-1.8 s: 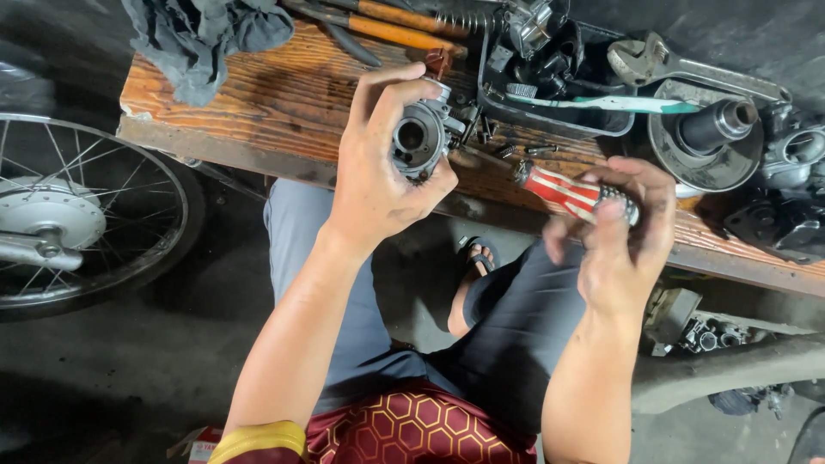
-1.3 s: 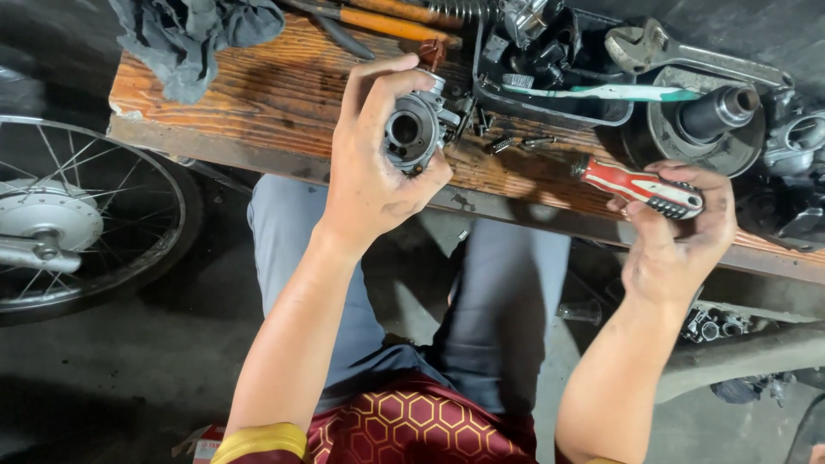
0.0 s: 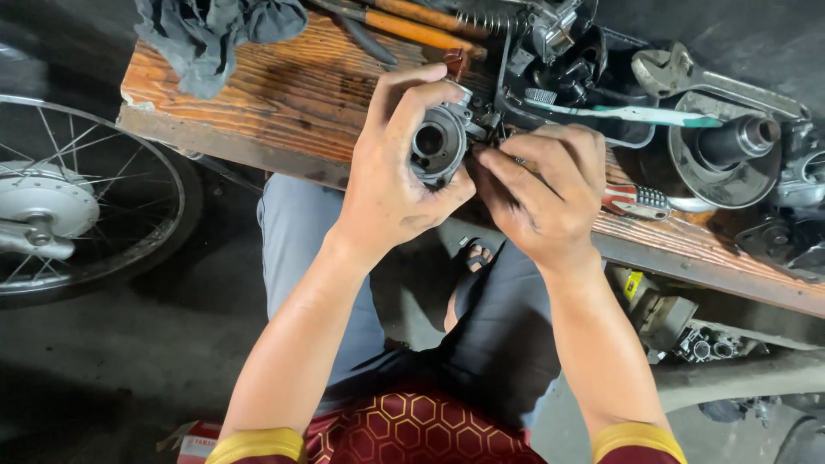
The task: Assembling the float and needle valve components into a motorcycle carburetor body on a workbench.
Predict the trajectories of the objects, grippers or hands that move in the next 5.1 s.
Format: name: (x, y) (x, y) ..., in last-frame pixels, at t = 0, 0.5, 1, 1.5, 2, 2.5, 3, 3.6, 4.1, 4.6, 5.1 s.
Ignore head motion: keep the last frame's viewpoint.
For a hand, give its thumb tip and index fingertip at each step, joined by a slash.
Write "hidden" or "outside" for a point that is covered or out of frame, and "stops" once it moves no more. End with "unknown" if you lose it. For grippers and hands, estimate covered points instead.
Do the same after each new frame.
right hand: (476, 150)/(485, 155) (479, 149)/(486, 155) (500, 170)/(507, 171) (471, 192)/(476, 185) (460, 182)/(464, 181) (462, 183)/(468, 173) (458, 179)/(466, 168) (458, 184)/(467, 167) (455, 185)/(462, 180) (483, 166)/(494, 159) (481, 162)/(485, 168)

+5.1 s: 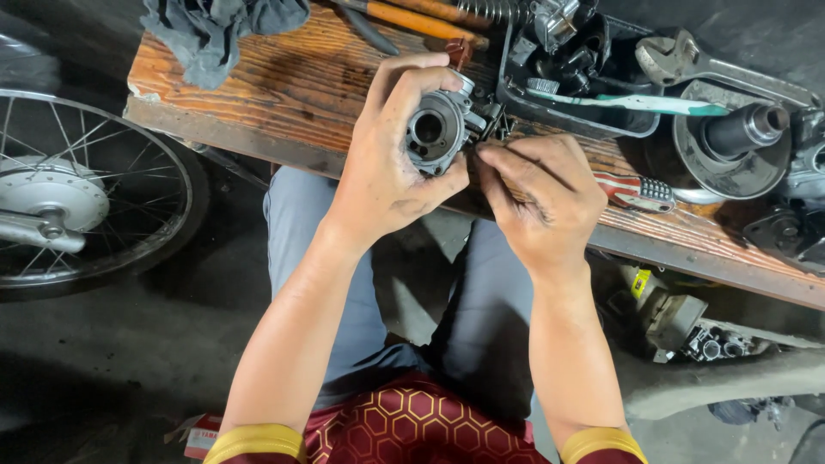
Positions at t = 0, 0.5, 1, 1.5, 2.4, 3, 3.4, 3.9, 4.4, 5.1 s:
silver carburetor body: (437, 129) (436, 127) (436, 126) (438, 128) (438, 101) (434, 93) (432, 90) (430, 88) (430, 94) (438, 111)
small metal screw: hidden hidden hidden hidden hidden (493, 163) (488, 157) (462, 139) hidden hidden
left hand: (461, 156)/(459, 89) (464, 164)/(459, 89) (460, 159)/(459, 88) (460, 157)/(459, 89) (451, 127)/(451, 65) (449, 114)/(444, 57) (448, 113)/(443, 54) (448, 114)/(443, 54) (449, 126)/(444, 59) (460, 144)/(456, 73)
right hand: (482, 150)/(486, 154) (477, 152)/(481, 152) (484, 149)/(484, 149) (496, 148)/(510, 140) (504, 161)/(498, 153) (507, 166)/(501, 166) (504, 157)/(500, 166) (470, 141)/(468, 148) (459, 135)/(468, 143) (601, 200)/(613, 174)

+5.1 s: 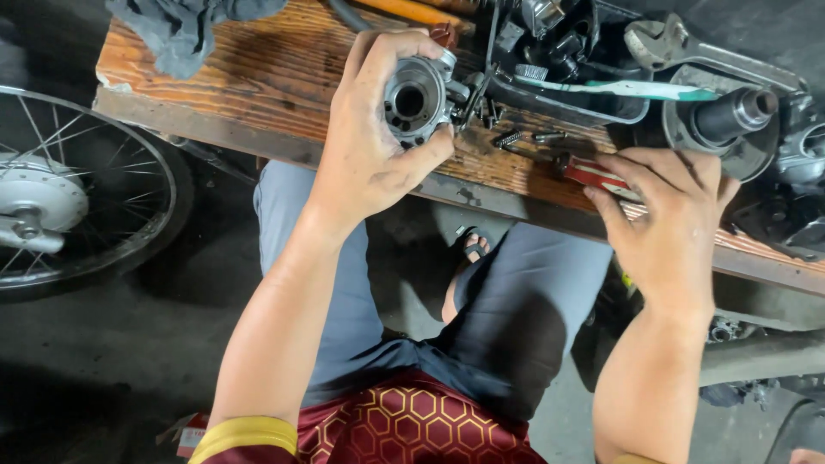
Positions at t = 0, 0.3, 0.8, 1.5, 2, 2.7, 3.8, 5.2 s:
screwdriver with stars-and-stripes handle: (588, 171) (550, 187) (533, 186) (544, 178) (551, 175) (550, 168) stops
left hand: (445, 133)/(437, 57) (441, 130)/(436, 56) (440, 126)/(438, 55) (440, 126)/(436, 55) (440, 122)/(435, 53) (437, 119)/(428, 47) stops
right hand: (591, 188)/(602, 162) (558, 205)/(571, 175) (538, 200)/(550, 174) (611, 199)/(615, 178) (650, 212)/(660, 142) (681, 202)/(663, 169) (610, 201)/(642, 163) (642, 183)/(654, 158)

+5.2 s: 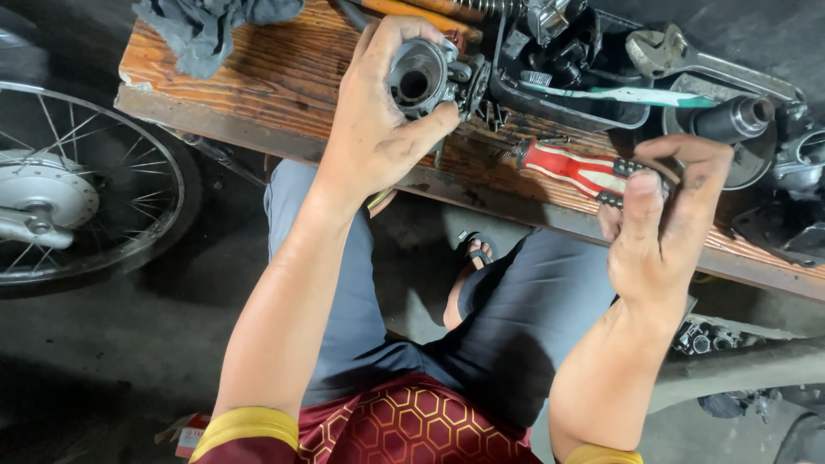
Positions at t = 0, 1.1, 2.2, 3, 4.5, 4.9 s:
silver carburetor body: (428, 84) (420, 81) (425, 103) (423, 98) (425, 85) (422, 85)
screwdriver with stars-and-stripes handle: (554, 162) (546, 164) (551, 182) (548, 180) (530, 191) (525, 185)
left hand: (445, 113)/(439, 47) (445, 101)/(431, 43) (444, 159)/(450, 61) (445, 159)/(444, 49) (440, 119)/(449, 37) (440, 123)/(447, 41)
right hand: (641, 181)/(653, 159) (604, 199)/(630, 167) (628, 190)/(609, 185) (590, 214)/(608, 179) (555, 251)/(601, 223) (542, 249)/(595, 221)

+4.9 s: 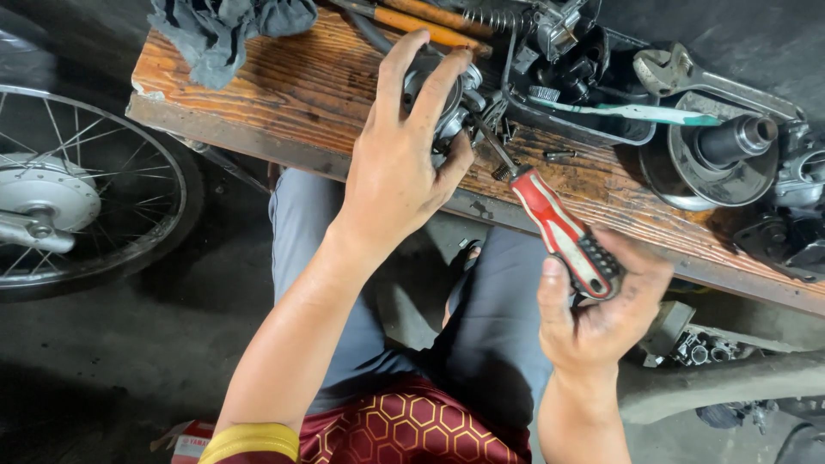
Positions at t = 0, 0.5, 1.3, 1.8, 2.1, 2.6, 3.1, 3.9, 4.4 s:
silver carburetor body: (438, 102) (438, 98) (438, 109) (438, 118) (438, 120) (439, 122) (438, 119) (436, 118) (436, 106)
screwdriver with stars-and-stripes handle: (538, 201) (545, 207) (543, 208) (551, 210) (550, 215) (548, 208) (560, 201) (552, 197) (565, 176)
left hand: (454, 138)/(466, 60) (456, 136)/(464, 57) (452, 137)/(463, 72) (452, 142)/(462, 86) (450, 144)/(461, 89) (452, 144)/(464, 89) (451, 146)/(463, 88) (452, 141)/(461, 80) (456, 132)/(460, 69)
right hand: (554, 265)/(607, 238) (568, 272)/(617, 246) (607, 257)/(614, 246) (611, 252)/(635, 244) (585, 262)/(622, 240) (633, 235)/(606, 257) (625, 244)/(633, 226) (643, 226)/(602, 255) (647, 220)/(640, 196)

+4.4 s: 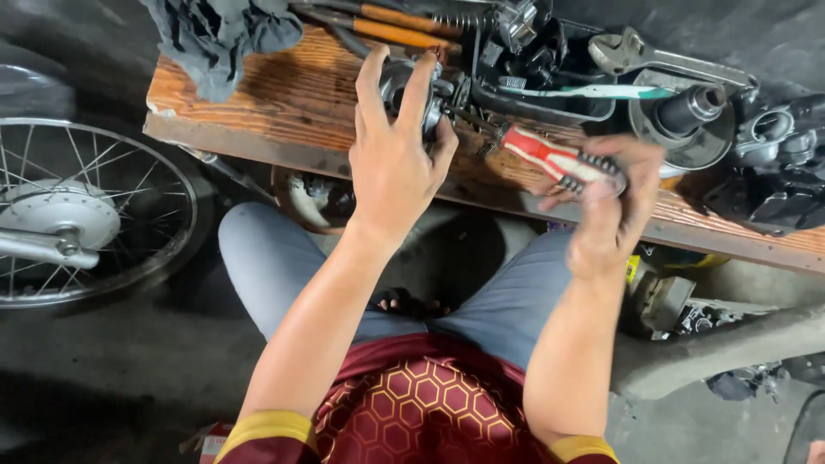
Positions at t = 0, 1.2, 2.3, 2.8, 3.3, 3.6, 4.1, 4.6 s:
left hand: (435, 120)/(430, 64) (435, 124)/(441, 79) stops
right hand: (598, 177)/(596, 159) (597, 168)/(616, 136) (620, 157)/(600, 160) (617, 153)/(592, 169) (599, 169)/(613, 147) (606, 166)/(606, 129) (609, 154)/(588, 178) (597, 160)/(594, 162)

